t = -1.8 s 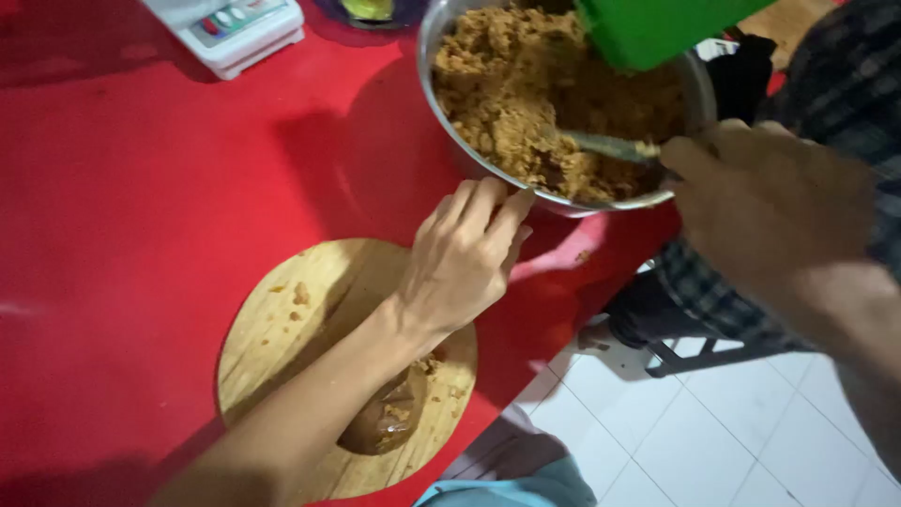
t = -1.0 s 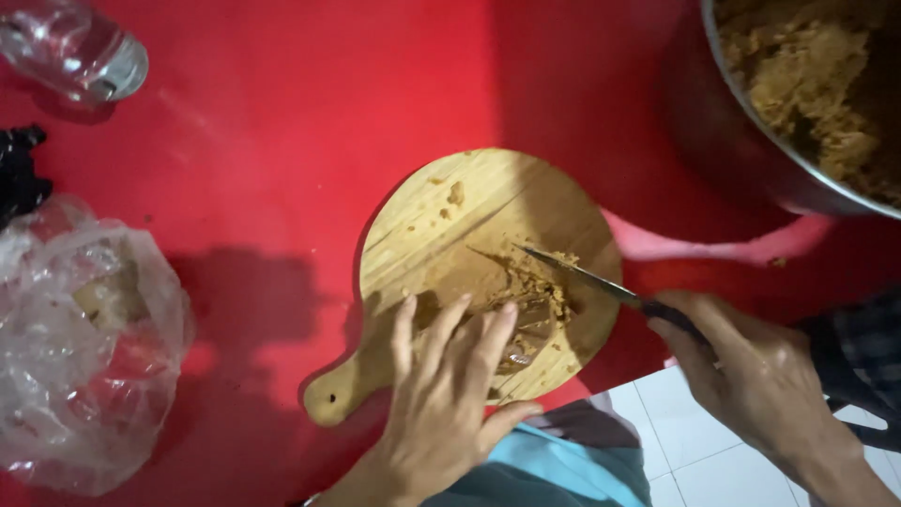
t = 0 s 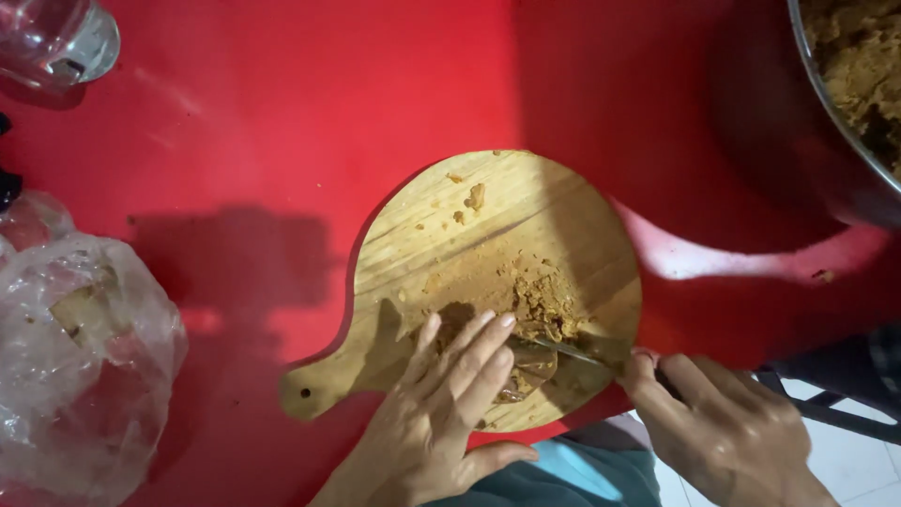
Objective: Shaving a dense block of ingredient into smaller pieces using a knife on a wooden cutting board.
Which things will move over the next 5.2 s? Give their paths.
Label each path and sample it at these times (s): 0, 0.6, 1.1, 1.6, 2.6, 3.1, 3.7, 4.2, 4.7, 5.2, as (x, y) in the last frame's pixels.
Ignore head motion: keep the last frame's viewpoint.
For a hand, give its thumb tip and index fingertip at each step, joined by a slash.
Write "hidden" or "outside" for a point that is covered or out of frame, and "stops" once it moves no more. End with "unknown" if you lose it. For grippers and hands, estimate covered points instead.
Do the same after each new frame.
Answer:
black-handled kitchen knife: (591, 361) (583, 364) (560, 329) (554, 334) (567, 329) (565, 342) (562, 345) (572, 361) (553, 331) (541, 332)
left hand: (539, 455)/(512, 359) (546, 485)/(498, 359) (535, 443)/(475, 304) (532, 442)/(452, 305) (533, 421)/(479, 284) (546, 439)/(486, 313) (544, 444)/(481, 323) (532, 483)/(465, 363) (508, 422)/(447, 319) (506, 428)/(432, 333)
right hand: (663, 364)/(642, 367) (661, 363)/(624, 364) (650, 332)/(613, 332) (622, 312)/(602, 333) (627, 340)/(626, 344) (609, 351)/(624, 363) (600, 358)/(617, 357) (610, 380)/(631, 353) (586, 342)/(583, 310) (566, 344)/(603, 338)

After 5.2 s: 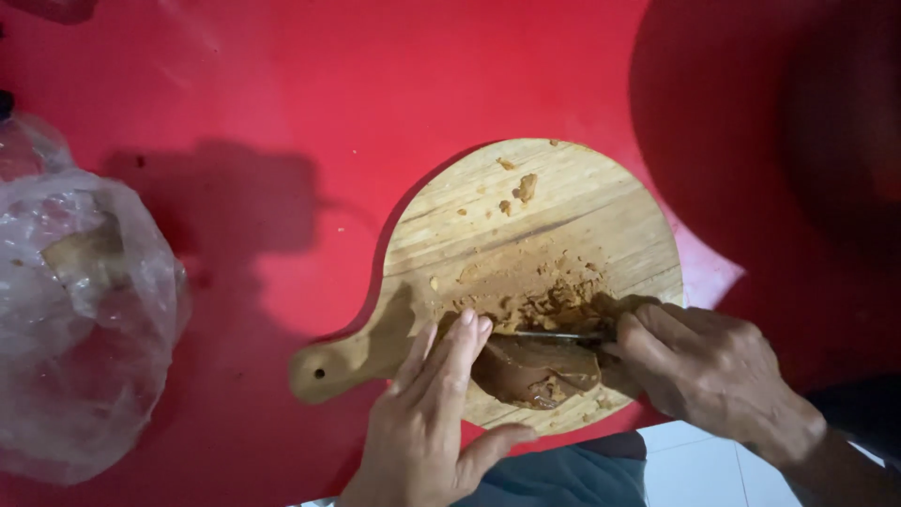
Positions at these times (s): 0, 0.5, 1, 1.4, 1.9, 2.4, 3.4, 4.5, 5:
black-handled kitchen knife: (574, 337) (582, 365) (567, 335) (578, 321) (584, 372) (572, 331) (564, 329) (592, 335) (627, 322)
left hand: (536, 435)/(469, 328) (543, 470)/(459, 366) (531, 462)/(450, 337) (537, 429)/(468, 327) (540, 482)/(473, 402) (534, 433)/(463, 344) (529, 434)/(447, 341) (549, 429)/(498, 315) unknown
right hand: (601, 353)/(641, 351) (639, 371)/(650, 356) (590, 353)/(627, 334) (615, 338)/(611, 305) (679, 362)/(658, 365) (609, 346)/(633, 334) (604, 339)/(626, 328) (641, 359)/(640, 339) (642, 372)/(674, 359)

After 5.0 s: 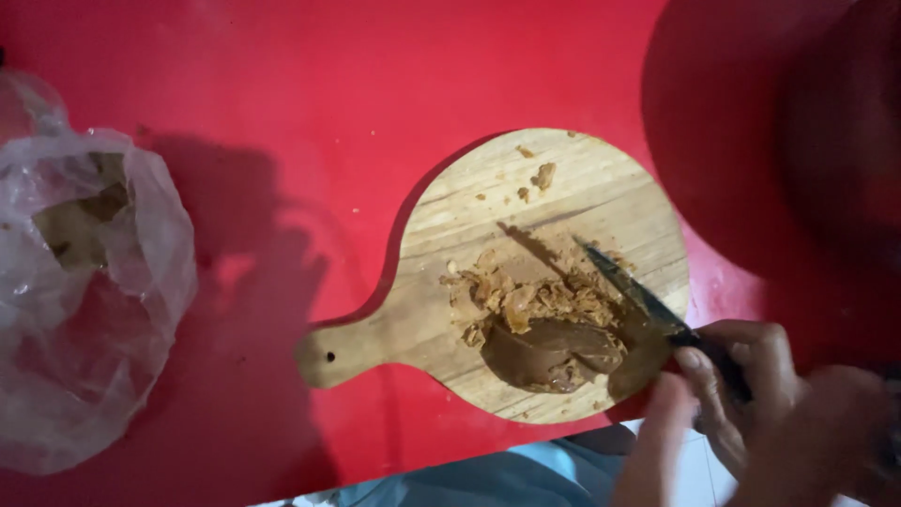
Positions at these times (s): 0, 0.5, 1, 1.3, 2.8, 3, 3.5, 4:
black-handled kitchen knife: (659, 313) (650, 291) (677, 322) (670, 327) (601, 387) (601, 318) (613, 355) (599, 332)
brown palm sugar block: (559, 355) (559, 355) (570, 364) (580, 370) (469, 350) (509, 357) (530, 357) (533, 356)
right hand: (675, 361)/(706, 349) (735, 407)/(767, 415) (710, 368)/(729, 347) (703, 371)/(721, 356) (643, 406)/(630, 404) (651, 360)/(674, 373) (697, 367)/(682, 387) (652, 368)/(644, 359)

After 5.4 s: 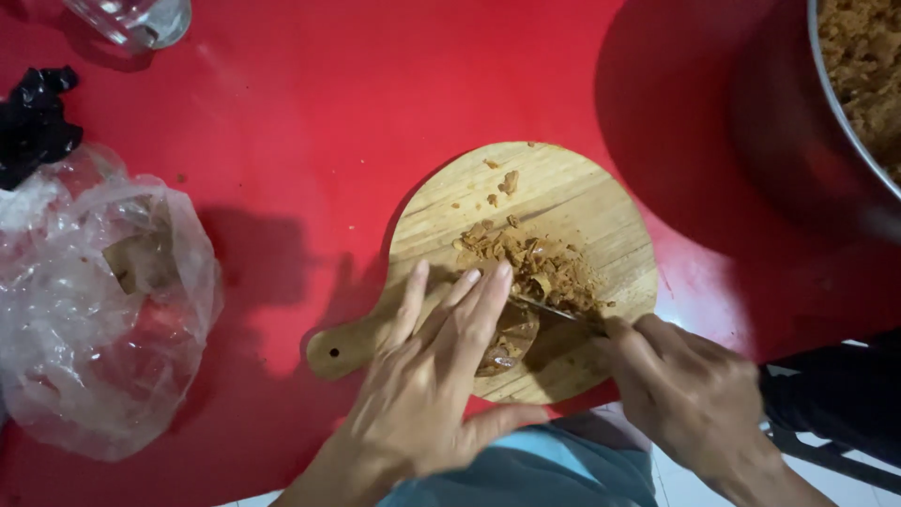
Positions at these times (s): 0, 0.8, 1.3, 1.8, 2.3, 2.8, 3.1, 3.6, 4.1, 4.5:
black-handled kitchen knife: (563, 314) (560, 327) (569, 329) (561, 333) (551, 314) (562, 329) (560, 334) (558, 329) (555, 313) (554, 325)
brown palm sugar block: (503, 341) (494, 345) (498, 347) (494, 349) (495, 336) (492, 351) (492, 351) (494, 348) (497, 341) (487, 353)
left hand: (544, 418)/(498, 278) (547, 436)/(488, 293) (548, 439)/(491, 293) (541, 435)/(482, 299) (530, 390)/(480, 255) (538, 448)/(485, 301) (535, 444)/(476, 305) (541, 431)/(473, 294) (529, 395)/(478, 265) (535, 437)/(468, 315)
right hand: (601, 340)/(612, 334) (613, 347)/(611, 342) (602, 352)/(612, 339) (600, 355)/(608, 344) (590, 334)/(590, 342) (606, 348)/(615, 346) (601, 352)/(618, 353) (596, 357)/(607, 341) (592, 338)/(609, 353) (596, 350)/(607, 339)

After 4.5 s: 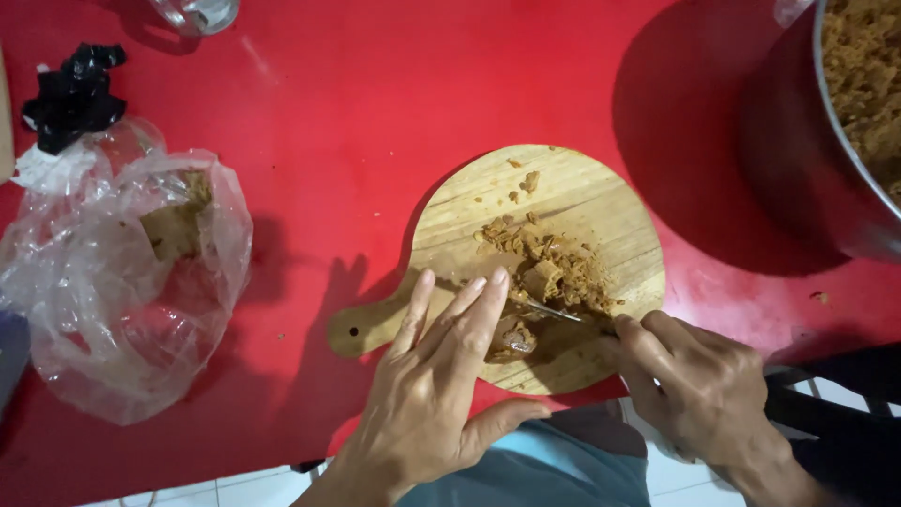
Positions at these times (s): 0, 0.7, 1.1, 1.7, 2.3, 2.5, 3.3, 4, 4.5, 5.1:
black-handled kitchen knife: (570, 317) (565, 303) (573, 300) (581, 288) (590, 281) (586, 276) (608, 250) (594, 285) (616, 318) (579, 332)
clear plastic bag with wrapper scraps: (134, 282) (134, 282) (151, 266) outside (125, 223) (147, 289) (117, 371) stops
crumpled white tissue: (51, 169) (51, 169) (51, 169) (51, 169) (51, 169) (51, 169) (68, 168) (93, 274) (81, 281) (57, 293)
left hand: (556, 410)/(501, 290) (337, 315)/(197, 297) (254, 278)/(80, 236) outside (140, 201)/(59, 132) (185, 251)/(114, 198) (51, 198)/(57, 171) (54, 279)/(43, 285) (80, 352)/(40, 312) (524, 367)/(499, 311)
right hand: (610, 341)/(621, 332) (612, 317)/(615, 308) (602, 308)/(609, 311) (607, 295)/(614, 299) (619, 300)/(617, 300) (618, 301)/(618, 301) (595, 224)/(588, 219) (622, 311)/(621, 303) (645, 334)/(653, 328) (635, 328)/(628, 343)

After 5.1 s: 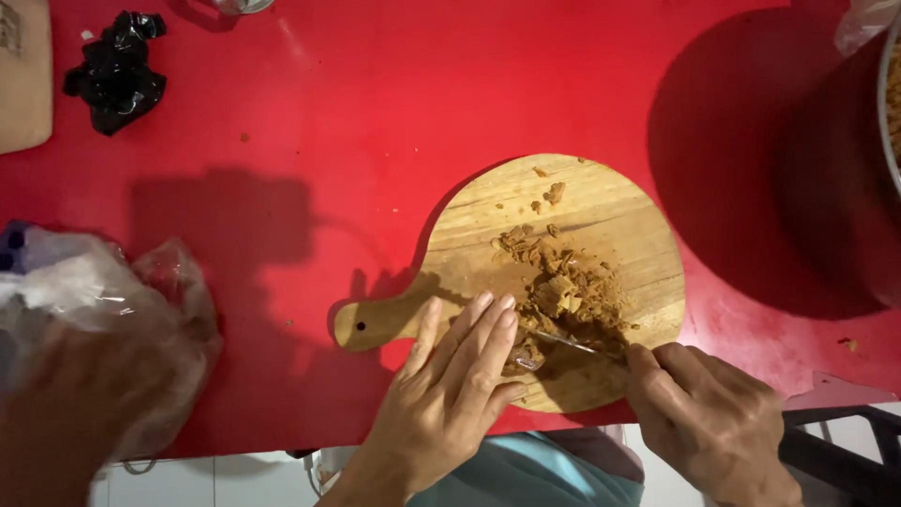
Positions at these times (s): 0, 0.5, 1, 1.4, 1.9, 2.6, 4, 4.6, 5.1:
black-handled kitchen knife: (588, 349) (573, 326) (582, 358) (581, 346) (586, 338) (586, 345) (568, 322) (571, 327) (569, 334)
left hand: (528, 380)/(509, 321) (542, 400)/(486, 295) (549, 422)/(496, 332) (547, 410)/(507, 330) (545, 410)/(499, 320) (556, 420)/(504, 328) (543, 395)/(491, 289) (549, 414)/(508, 286) (548, 402)/(507, 283)
right hand: (648, 351)/(638, 366) (642, 348)/(624, 343) (642, 354)/(632, 356) (645, 340)/(633, 344) (651, 340)/(638, 343) (660, 343)/(632, 337) (617, 335)/(615, 342) (633, 348)/(617, 362) (621, 354)/(615, 371)

